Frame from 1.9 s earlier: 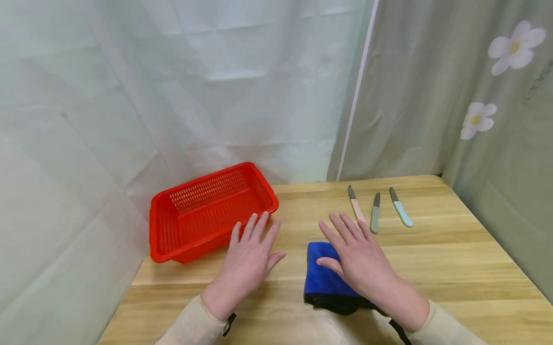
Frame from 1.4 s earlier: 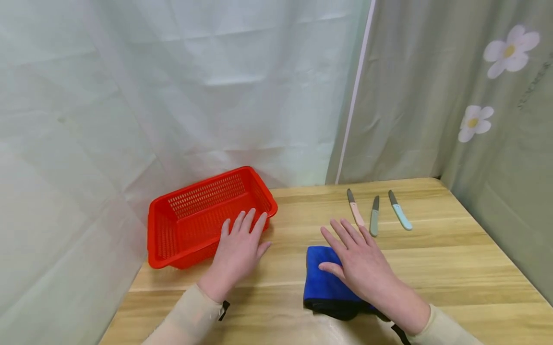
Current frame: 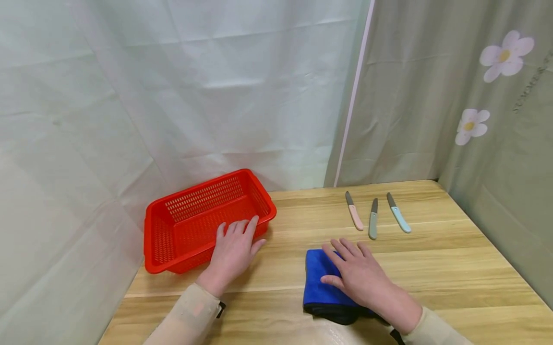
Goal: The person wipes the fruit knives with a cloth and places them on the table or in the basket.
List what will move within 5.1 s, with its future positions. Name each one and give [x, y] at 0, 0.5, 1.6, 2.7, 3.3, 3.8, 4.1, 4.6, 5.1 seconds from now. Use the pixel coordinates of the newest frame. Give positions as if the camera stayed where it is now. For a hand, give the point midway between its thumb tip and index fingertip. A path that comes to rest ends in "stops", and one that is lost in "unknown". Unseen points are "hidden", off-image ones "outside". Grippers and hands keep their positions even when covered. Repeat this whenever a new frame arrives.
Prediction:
red plastic basket: [208, 219] [214, 218] [230, 212] stops
blue and black cloth: [331, 286] [331, 286] [331, 286] [331, 286] [336, 287] [341, 286] [347, 288] [365, 288] [387, 281]
left hand: [251, 231] [255, 233] [264, 239] [261, 234] [265, 236] [271, 235] [276, 234] [290, 233] [311, 231]
right hand: [313, 264] [312, 272] [314, 277] [305, 267] [294, 272] [302, 270] [309, 269] [329, 267] [351, 257]

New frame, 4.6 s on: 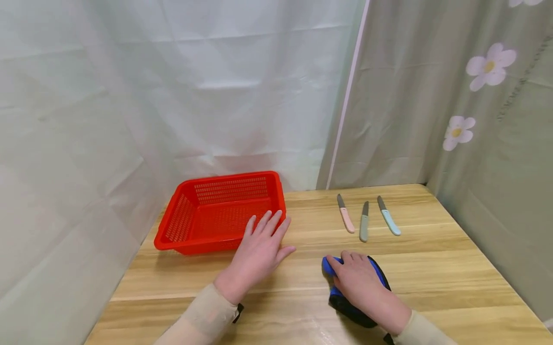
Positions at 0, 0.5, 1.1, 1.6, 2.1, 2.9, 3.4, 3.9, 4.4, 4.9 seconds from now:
blue and black cloth: [356, 289] [378, 283] [394, 273] [399, 271] [400, 271] [396, 271] stops
pink-handled fruit knife: [345, 213] [345, 213] [345, 213] [345, 213] [344, 212] [343, 218] [331, 225] [327, 228] stops
left hand: [283, 235] [304, 233] [327, 230] [338, 229] [349, 238] [340, 244] [326, 249] [315, 237] [317, 234] [310, 235]
right hand: [321, 269] [343, 259] [361, 247] [368, 245] [368, 245] [365, 245] stops

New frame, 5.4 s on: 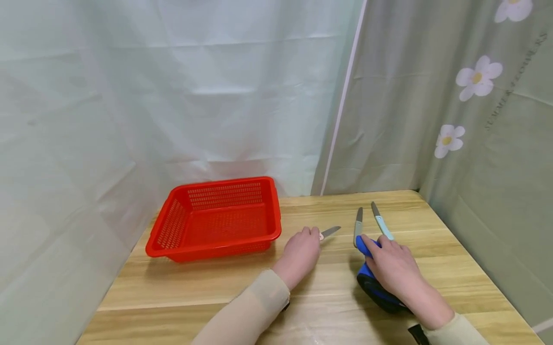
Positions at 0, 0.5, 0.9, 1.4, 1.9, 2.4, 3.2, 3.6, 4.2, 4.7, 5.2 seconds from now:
blue and black cloth: [383, 276] [374, 273] [361, 273] [349, 264] [334, 256] [320, 258] [311, 262] [316, 260] [324, 253] [329, 250] [311, 260]
pink-handled fruit knife: [321, 236] [303, 245] [286, 247] [279, 249] [277, 245] stops
left hand: [306, 241] [287, 253] [271, 254] [265, 255] [262, 252] stops
right hand: [354, 249] [348, 245] [336, 245] [325, 238] [310, 234] [292, 241] [281, 249] [286, 244] [297, 235] [302, 231] [282, 245]

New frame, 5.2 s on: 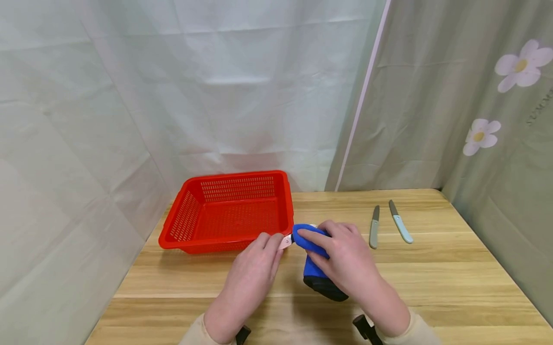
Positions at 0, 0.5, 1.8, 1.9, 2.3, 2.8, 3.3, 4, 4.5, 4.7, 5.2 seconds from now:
blue and black cloth: [323, 263] [321, 266] [342, 255] [343, 255] [341, 253] [339, 254] [339, 254] [326, 261] [321, 267] [321, 267] [327, 261]
right hand: [294, 245] [290, 250] [314, 233] [315, 232] [315, 230] [312, 232] [311, 232] [296, 245] [289, 252] [289, 252] [296, 245]

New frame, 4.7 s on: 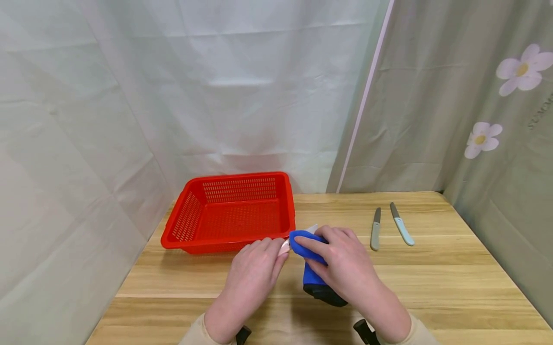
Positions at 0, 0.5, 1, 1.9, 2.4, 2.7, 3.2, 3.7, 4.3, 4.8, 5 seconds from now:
blue and black cloth: [322, 268] [328, 262] [338, 256] [330, 260] [320, 269] [322, 267] [329, 262] [336, 256] [341, 254] stops
right hand: [291, 253] [298, 246] [309, 236] [301, 242] [289, 254] [291, 252] [299, 244] [308, 236] [314, 232] stops

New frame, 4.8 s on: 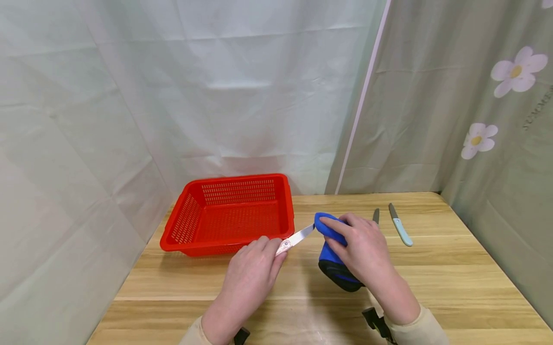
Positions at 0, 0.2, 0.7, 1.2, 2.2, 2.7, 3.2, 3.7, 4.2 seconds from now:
pink-handled fruit knife: [287, 244] [286, 243] [282, 239] [268, 228] [259, 203] [263, 206] [267, 211] [271, 215] [270, 218]
left hand: [274, 254] [274, 252] [269, 249] [253, 241] [243, 216] [249, 219] [255, 226] [259, 231] [258, 233]
right hand: [314, 231] [316, 230] [319, 230] [321, 233] [312, 223] [309, 229] [306, 236] [305, 241] [305, 242]

